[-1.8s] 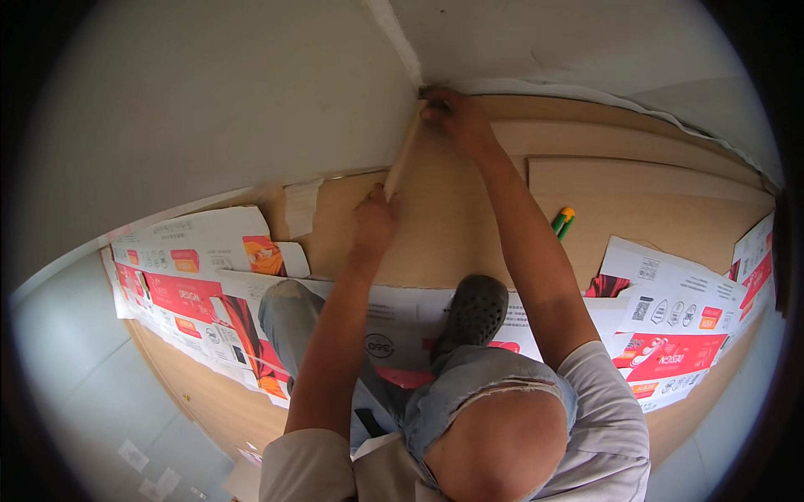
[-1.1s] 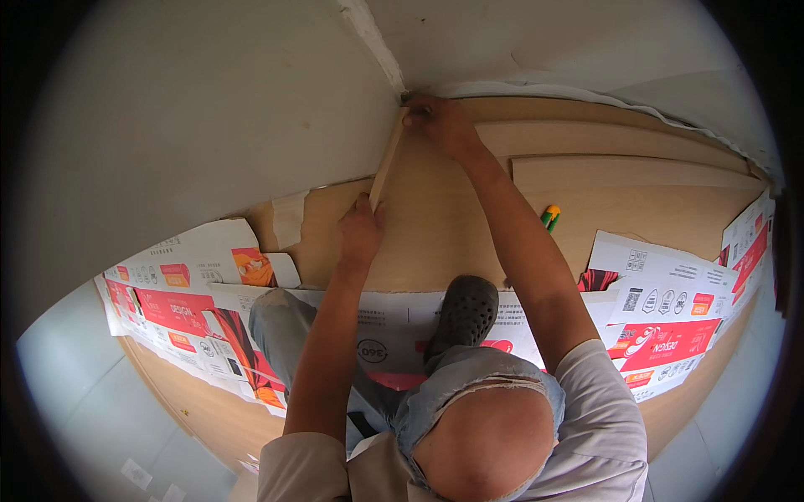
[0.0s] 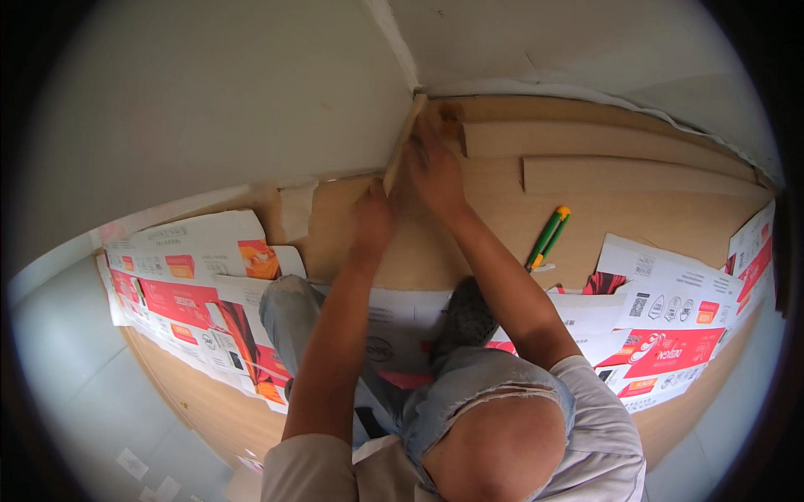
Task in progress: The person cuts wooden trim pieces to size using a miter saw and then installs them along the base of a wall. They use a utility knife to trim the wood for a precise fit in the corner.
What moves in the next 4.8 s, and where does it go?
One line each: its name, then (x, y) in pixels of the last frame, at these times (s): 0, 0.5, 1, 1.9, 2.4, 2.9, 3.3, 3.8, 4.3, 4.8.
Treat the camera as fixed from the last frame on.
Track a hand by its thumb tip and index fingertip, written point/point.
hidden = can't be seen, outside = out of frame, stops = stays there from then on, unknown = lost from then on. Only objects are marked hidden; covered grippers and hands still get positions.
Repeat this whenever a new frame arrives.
small orange scribing tool: (451, 120) (451, 120) (451, 120) (451, 120) (451, 120) (451, 120) (452, 123) (534, 232) stops
right hand: (408, 147)/(424, 115) (411, 140)/(425, 109) (409, 144)/(425, 116) (411, 157)/(424, 123) (410, 159)/(420, 124) (426, 165)/(431, 146) (447, 133)/(449, 121) (632, 260)/(627, 244) (642, 274)/(647, 267) (638, 272)/(646, 265)

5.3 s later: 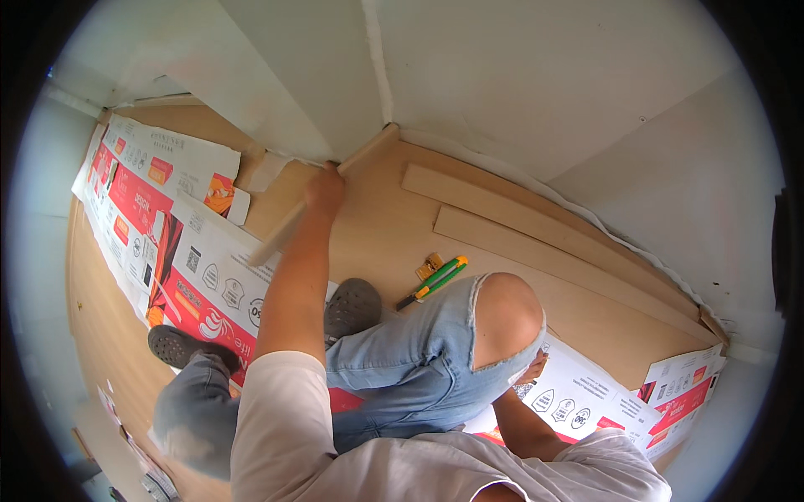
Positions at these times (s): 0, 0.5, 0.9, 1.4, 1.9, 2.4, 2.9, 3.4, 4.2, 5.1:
short wooden trim strip: (320, 191) (324, 183) (329, 179) (340, 186) (339, 181) (326, 190) (339, 190) (330, 190) (327, 193) (341, 175)
long wooden trim strip: (559, 233) (559, 233) (559, 233) (559, 233) (559, 233) (559, 233) (558, 243) (559, 210) (541, 199) (556, 210)
left hand: (341, 177)/(329, 171) (345, 170)/(335, 171) (393, 158)/(389, 151) (395, 141)/(398, 152) (384, 132)/(393, 151) (380, 135)/(382, 154) (395, 139)/(400, 158) (385, 136)/(390, 159) (395, 147)/(385, 160) (298, 229)/(291, 216)
right hand: (530, 351)/(541, 347) (526, 354)/(539, 348) (526, 357)/(536, 355) (534, 366)/(544, 364) (537, 356)/(546, 353) (588, 273)/(583, 261) (509, 221)/(514, 202) (505, 180)/(515, 172) (495, 175)/(504, 166) (510, 180)/(518, 174)

